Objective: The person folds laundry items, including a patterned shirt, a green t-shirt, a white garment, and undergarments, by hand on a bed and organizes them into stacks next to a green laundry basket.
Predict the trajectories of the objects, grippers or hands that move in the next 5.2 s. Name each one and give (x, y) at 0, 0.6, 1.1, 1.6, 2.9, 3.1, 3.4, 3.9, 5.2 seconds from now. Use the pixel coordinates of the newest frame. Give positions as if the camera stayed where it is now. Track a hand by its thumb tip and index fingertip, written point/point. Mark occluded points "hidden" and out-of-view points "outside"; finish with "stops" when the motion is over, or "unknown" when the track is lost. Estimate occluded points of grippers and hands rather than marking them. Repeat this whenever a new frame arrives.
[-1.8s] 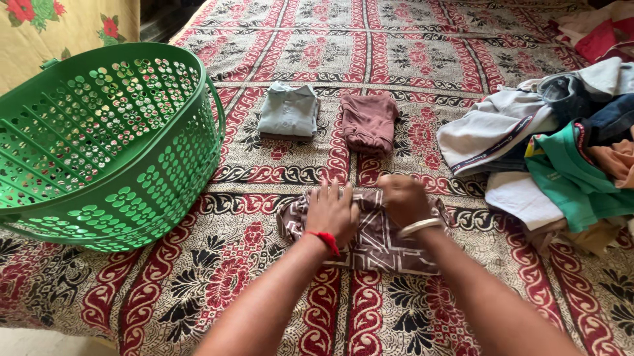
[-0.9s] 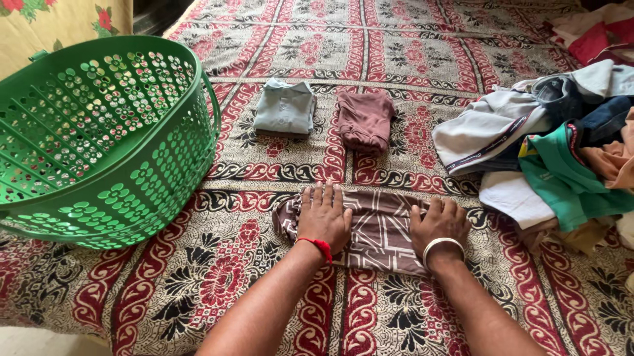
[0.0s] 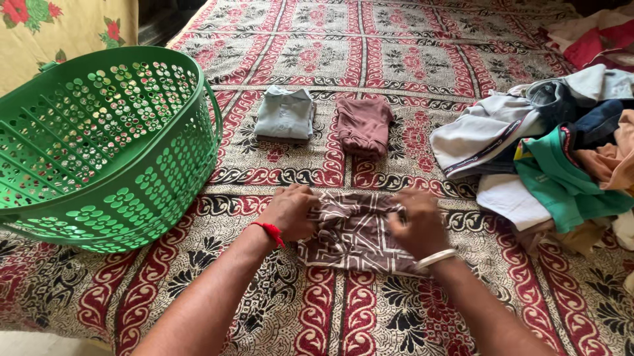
brown patterned shirt: (363, 231) (372, 230) (367, 227) (360, 227) (367, 226) (365, 224) (344, 226) (337, 218) (328, 214)
left hand: (315, 224)/(320, 207) (313, 190)/(314, 195) (315, 202)/(312, 206) (341, 212)/(331, 189) (343, 219)/(341, 193) (342, 218)/(337, 193) (382, 200)/(375, 195) (334, 202)/(335, 199) (331, 207)/(320, 187)
right hand: (392, 216)/(393, 202) (328, 230)/(331, 220) (353, 210)/(357, 205) (351, 214)/(366, 190) (427, 203)/(439, 209) (425, 197)/(436, 205) (403, 175)/(412, 184) (375, 185)/(364, 187) (336, 216)/(335, 189)

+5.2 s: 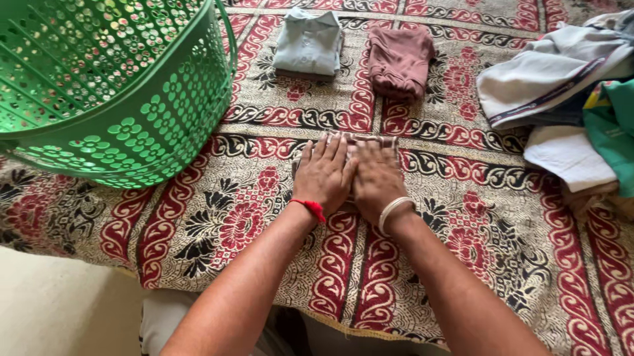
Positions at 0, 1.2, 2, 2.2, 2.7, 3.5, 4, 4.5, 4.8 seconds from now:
brown patterned shirt: (349, 168) (374, 180) (386, 182) (393, 183) (386, 181) (395, 153) (340, 203) (344, 180) (324, 119)
left hand: (353, 161)/(341, 139) (374, 178)/(363, 151) (377, 178)/(375, 150) (377, 178)/(374, 151) (374, 179)/(373, 152) (354, 152)/(362, 157) (326, 186)/(334, 185) (325, 171)/(338, 163) (309, 107)/(318, 105)
right hand: (357, 172)/(358, 141) (402, 167)/(409, 169) (402, 174)/(415, 152) (416, 177)/(428, 154) (391, 175)/(404, 152) (403, 146)/(408, 142) (352, 240)/(348, 226) (393, 167)/(378, 169) (359, 116)/(352, 106)

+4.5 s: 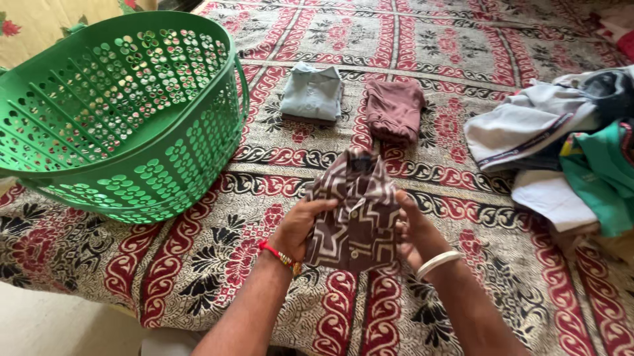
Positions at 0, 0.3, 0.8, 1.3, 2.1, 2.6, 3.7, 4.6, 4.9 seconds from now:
brown patterned shirt: (353, 212) (333, 152) (327, 79) (316, 83) (318, 89) stops
green printed t-shirt: (602, 173) (602, 173) (602, 173) (602, 173) (602, 173) (602, 173) (619, 171) (612, 182) (545, 201)
left hand: (336, 202)/(348, 195) (320, 142)/(329, 141) (313, 69)/(308, 69) (305, 80)/(304, 70) (284, 110)/(259, 99) (342, 165)/(330, 154) (567, 189)/(566, 201) (593, 175)/(595, 169) (539, 171)/(551, 171)
right hand: (399, 200)/(385, 202) (367, 152)/(360, 142) (357, 73)/(361, 69) (321, 87)/(325, 66) (319, 142)/(356, 112) (387, 189)/(398, 178) (632, 197)/(633, 210) (595, 211)/(593, 213) (591, 211)/(571, 199)

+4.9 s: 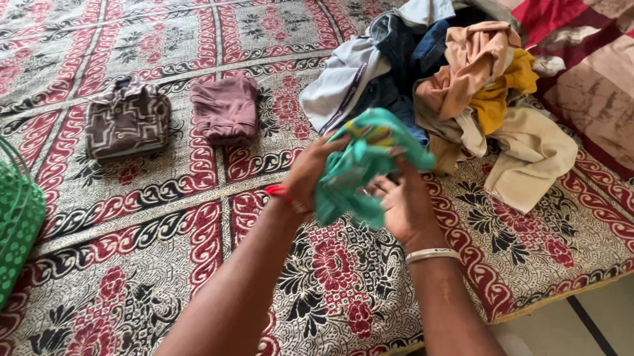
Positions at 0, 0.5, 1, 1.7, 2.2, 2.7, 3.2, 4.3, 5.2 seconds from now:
green printed t-shirt: (367, 163) (238, 229) (237, 250) (235, 253) (221, 221) (217, 205) (215, 204) (220, 241) (238, 244)
left hand: (347, 140)/(358, 135) (183, 217)/(205, 219) (223, 244)/(230, 224) (237, 218)/(228, 218) (157, 180)/(148, 171) (112, 181)/(117, 190) (116, 144)/(76, 126) (176, 305)/(151, 285) (159, 194)/(156, 193)
right hand: (400, 159)/(388, 152) (292, 206)/(285, 198) (268, 218)/(259, 214) (263, 224)/(271, 219) (298, 192)/(296, 183) (328, 141)/(311, 142) (306, 136)/(325, 114) (301, 258)/(313, 256) (290, 162)/(301, 154)

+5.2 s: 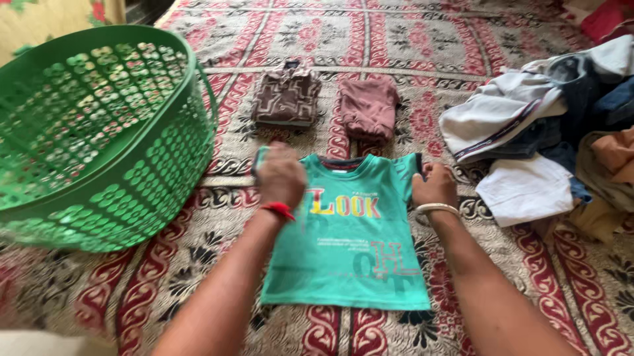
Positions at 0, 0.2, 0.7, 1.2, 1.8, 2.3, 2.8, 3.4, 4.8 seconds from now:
left hand: (295, 165)/(290, 164) (283, 159)/(263, 143) (274, 161)/(262, 156) (275, 158)/(262, 150) (309, 173)/(312, 170) (318, 190)/(268, 150) (319, 190)/(266, 154) (272, 168)/(237, 151) (336, 247)/(326, 214)
right hand: (415, 172)/(426, 167) (406, 172)/(423, 166) (417, 165)/(435, 158) (419, 164)/(437, 169) (341, 184)/(353, 167) (400, 182)/(425, 158) (316, 191)/(342, 163) (386, 185)/(417, 163) (344, 257)/(359, 220)

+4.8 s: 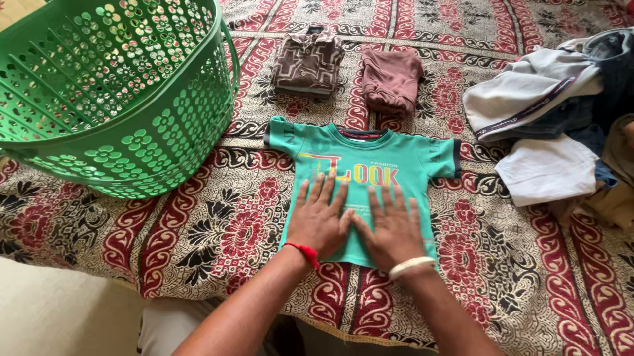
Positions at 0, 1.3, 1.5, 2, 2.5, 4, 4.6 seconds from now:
left hand: (350, 211)/(343, 180) (350, 227)/(346, 193) (341, 228)/(320, 190) (349, 175)/(333, 145) (332, 140)/(310, 107) (278, 116)/(262, 113) (378, 146)/(384, 106)
right hand: (356, 222)/(374, 188) (361, 233)/(367, 203) (368, 239)/(399, 202) (355, 183)/(374, 152) (392, 145)/(424, 122) (449, 150)/(456, 148) (430, 137)/(434, 129)

